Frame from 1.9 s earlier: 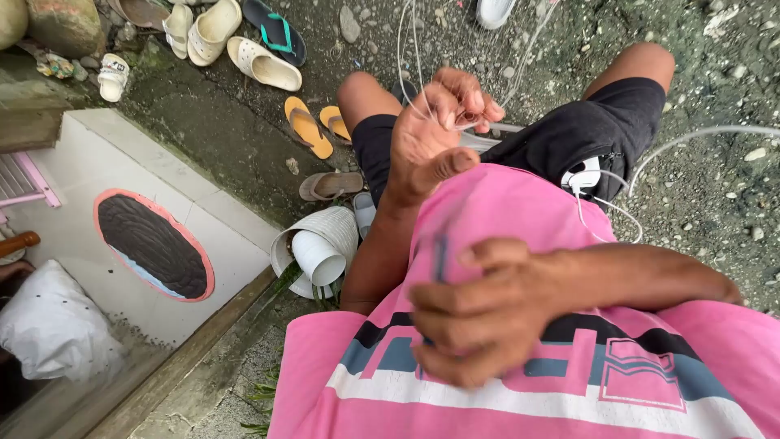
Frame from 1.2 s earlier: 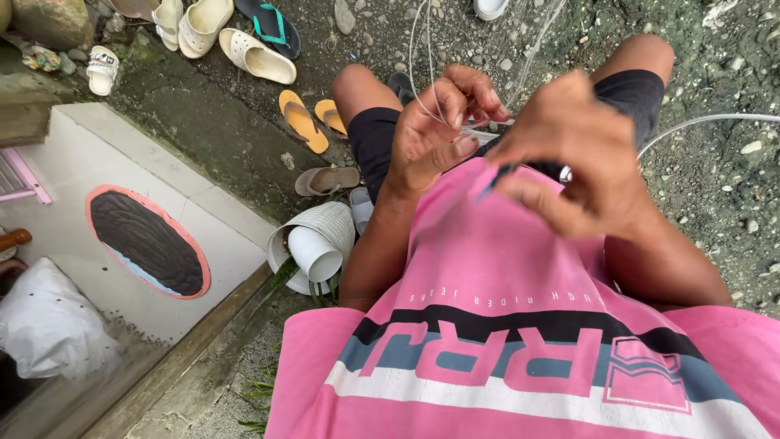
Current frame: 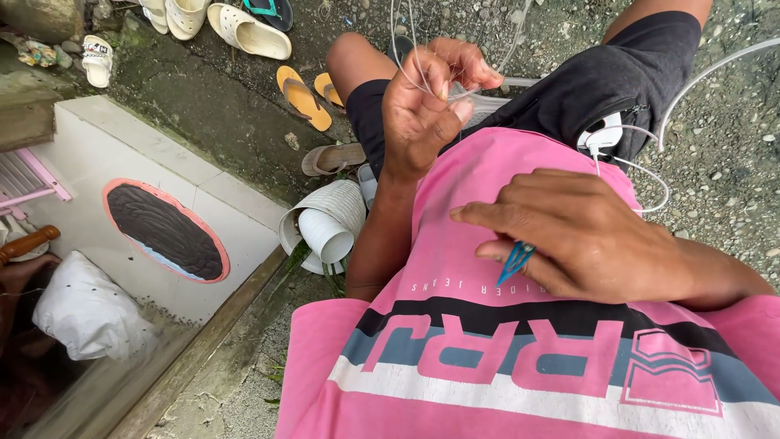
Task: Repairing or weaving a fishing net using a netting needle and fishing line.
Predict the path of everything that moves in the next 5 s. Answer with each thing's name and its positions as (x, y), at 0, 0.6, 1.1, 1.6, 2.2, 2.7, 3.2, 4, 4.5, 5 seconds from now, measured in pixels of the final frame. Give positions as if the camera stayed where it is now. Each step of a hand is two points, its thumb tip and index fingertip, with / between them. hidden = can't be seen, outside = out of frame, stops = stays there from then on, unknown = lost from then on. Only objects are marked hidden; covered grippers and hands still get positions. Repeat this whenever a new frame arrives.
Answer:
blue netting needle: (518, 259) (526, 112) (489, 100) (518, 88) (443, 282) (488, 160) (493, 150) (500, 134) (389, 99) (323, 78)
small blue-handled scissors: hidden hidden hidden hidden hidden hidden hidden hidden (502, 134) (496, 110)
clear fishing net with weighted line: (461, 95) (463, 100) (463, 101) (476, 90) (499, 80) (469, 71) (469, 94) (451, 75) (416, 74) (380, 73)
left hand: (465, 104)/(441, 95) (431, 138)/(443, 108) (407, 94)/(463, 109) (428, 95)/(503, 101) (483, 113)/(527, 81) (422, 150)/(507, 81) (480, 110)/(456, 98) (485, 124)/(447, 78) unknown
right hand: (485, 252)/(462, 209) (511, 109)/(505, 97) (494, 110)/(509, 97) (447, 249)/(421, 251) (484, 271)/(444, 253) (484, 185)/(458, 156) (542, 173)/(577, 111) (482, 142)/(467, 82) unknown

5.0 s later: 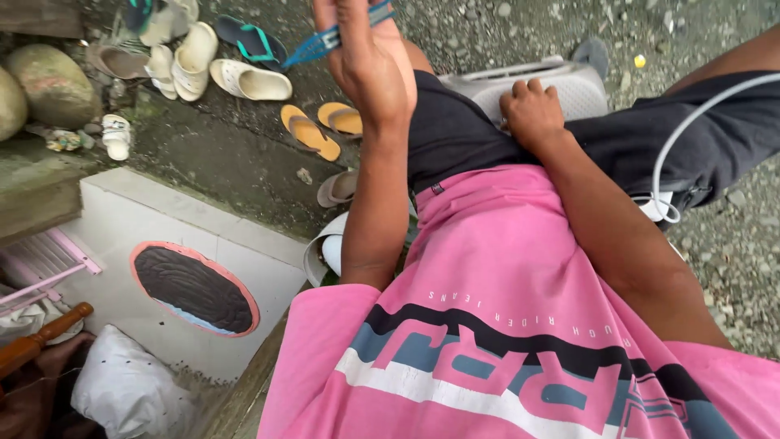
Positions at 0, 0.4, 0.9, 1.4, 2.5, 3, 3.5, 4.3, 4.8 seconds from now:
blue netting needle: (339, 35) (352, 44) (400, 30) (407, 20) (367, 19) outside outside (421, 18) (341, 5)
small blue-handled scissors: (519, 70) (512, 13) outside outside (535, 41) (623, 21) (658, 26) (628, 31) outside
right hand: (503, 126)/(510, 102) (522, 23)/(505, 5) outside outside outside outside outside outside outside

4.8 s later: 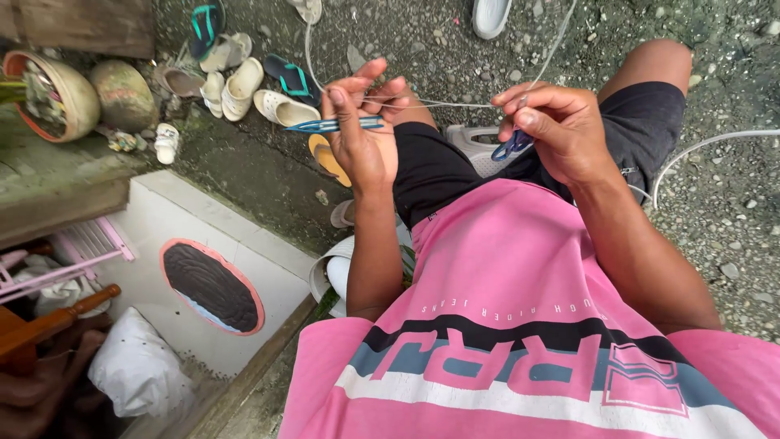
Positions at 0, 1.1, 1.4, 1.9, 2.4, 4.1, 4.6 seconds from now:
blue netting needle: (334, 124) (174, 105) (204, 108) (220, 84) (239, 72) (231, 210) (175, 125)
clear fishing net with weighted line: (448, 105) (330, 65) (342, 58) (417, 63) (429, 78) (421, 48) outside
left hand: (334, 93)/(362, 87) (162, 62)/(193, 56) (208, 71)/(236, 68) (223, 52)/(248, 55) (239, 37)/(261, 40) (203, 186)/(217, 167) (149, 93)/(154, 58)
right hand: (519, 120)/(512, 112) (480, 159)/(476, 157) outside (549, 23)/(561, 15) (598, 34)/(577, 19) outside unknown

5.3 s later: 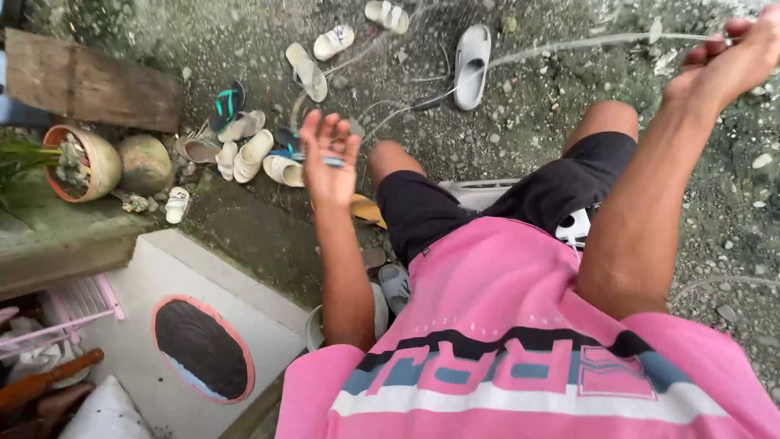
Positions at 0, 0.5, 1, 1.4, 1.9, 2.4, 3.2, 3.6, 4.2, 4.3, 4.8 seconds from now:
blue netting needle: (307, 157) (395, 177) (657, 332) (556, 186) (498, 101) (430, 35) (378, 134) (396, 148) (372, 159) (362, 160) (455, 140)
clear fishing net with weighted line: (445, 94) (456, 152) (520, 84) (544, 124) (534, 153) (509, 107) (512, 93) (471, 108) (457, 114) (454, 118) (489, 121)
left hand: (307, 142)/(317, 121) (398, 151)/(418, 137) (581, 289)/(577, 291) (636, 323)/(647, 326) (485, 61)/(537, 67) (443, 42)/(434, 28) (379, 119)/(397, 115) (411, 137)/(415, 138) (396, 143)/(390, 144) (382, 141)/(378, 143) (423, 121)/(472, 112)
right hand: (766, 22)/(748, 33) (504, 81)/(451, 96) (587, 51)/(577, 43) (619, 66)/(586, 82) (587, 93)/(582, 83) (620, 22)/(593, 28) (680, 50)/(690, 32) (630, 60)/(608, 52) (525, 76)/(525, 61) (531, 79)/(532, 66) (519, 99)/(520, 87)

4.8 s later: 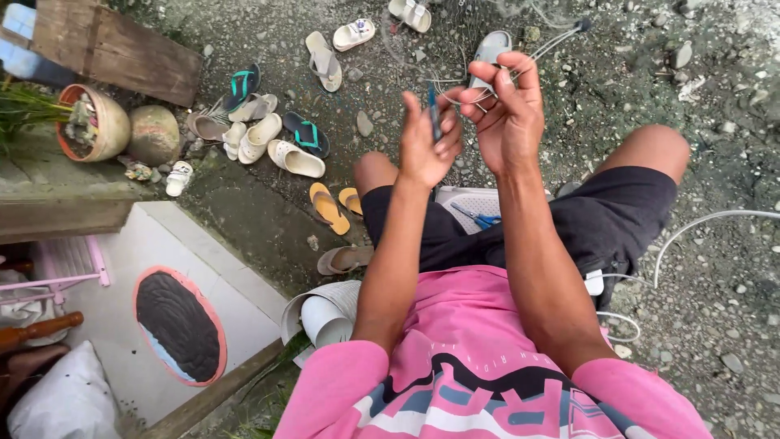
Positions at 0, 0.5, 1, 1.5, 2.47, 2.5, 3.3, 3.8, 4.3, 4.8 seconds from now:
blue netting needle: (434, 113) (389, 116) (381, 121) (367, 122) (385, 124) (386, 123) (365, 122) (367, 120) stops
small blue-handled scissors: (478, 218) (478, 218) (478, 218) (472, 196) (449, 106) (450, 105) (473, 101) (447, 120) (450, 124) (485, 141)
clear fishing net with weighted line: (469, 95) (457, 104) (447, 108) (432, 107) (431, 124) (432, 123) (430, 123) (420, 134) (420, 133) (432, 130)
left hand: (402, 89)/(454, 85) (395, 96)/(408, 86) (393, 105)/(402, 94) (380, 109)/(389, 97) (398, 110)/(409, 98) (399, 110)/(410, 98) (375, 107)/(384, 98) (376, 108)/(387, 106) (385, 111)/(396, 111) (384, 114)/(394, 112)
right hand: (501, 72)/(504, 61) (491, 83)/(498, 73) (456, 154)/(466, 145) (476, 203)/(469, 191) (432, 111)/(439, 105) (433, 111)/(440, 105) (439, 103)/(445, 100) (425, 114)/(428, 111) (431, 116)/(433, 117) (481, 71)/(473, 85)

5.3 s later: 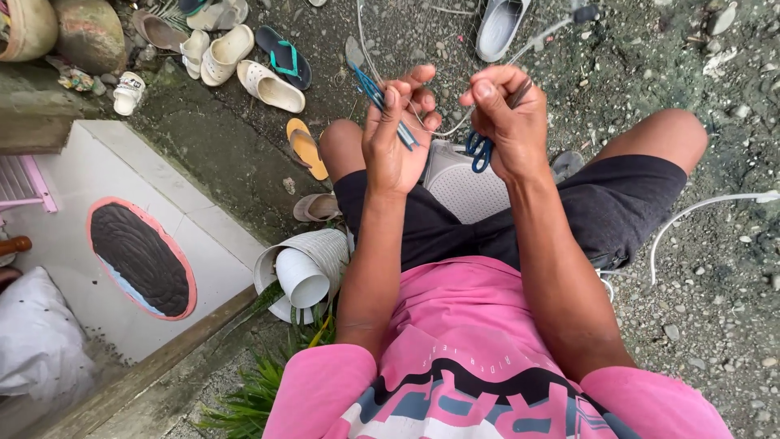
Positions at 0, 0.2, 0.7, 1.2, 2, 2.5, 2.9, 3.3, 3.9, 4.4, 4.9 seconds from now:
blue netting needle: (384, 107) (391, 113) (392, 117) (396, 119) (380, 106) (421, 60) (413, 71) (417, 72) (412, 84) (403, 91) (403, 99)
small blue-handled scissors: (491, 132) (491, 143) (485, 148) (487, 151) (487, 150) (516, 145) (519, 145) (513, 146) (519, 145) (499, 102) (471, 99)
clear fishing net with weighted line: (457, 127) (455, 128) (459, 122) (457, 118) (448, 133) (493, 83) (499, 88) (494, 89) (497, 92) (465, 93) (461, 93)
left hand: (393, 94)/(406, 92) (402, 105)/(416, 108) (413, 116)/(428, 121) (416, 119)/(431, 122) (384, 96)/(396, 95) (441, 61)/(472, 77) (472, 87)/(431, 97) (481, 92)/(438, 95) (472, 94)/(428, 101) (454, 96)/(424, 107) (452, 98)/(439, 97)
right hand: (476, 83)/(476, 84) (478, 83)/(472, 83) (466, 127)/(471, 113) (467, 114)/(461, 103) (495, 68)/(460, 76) (509, 88)/(502, 85) (515, 87)/(517, 86) (498, 94)/(501, 97) (511, 87)/(512, 91) (501, 102)/(488, 93) (462, 94)/(472, 93)

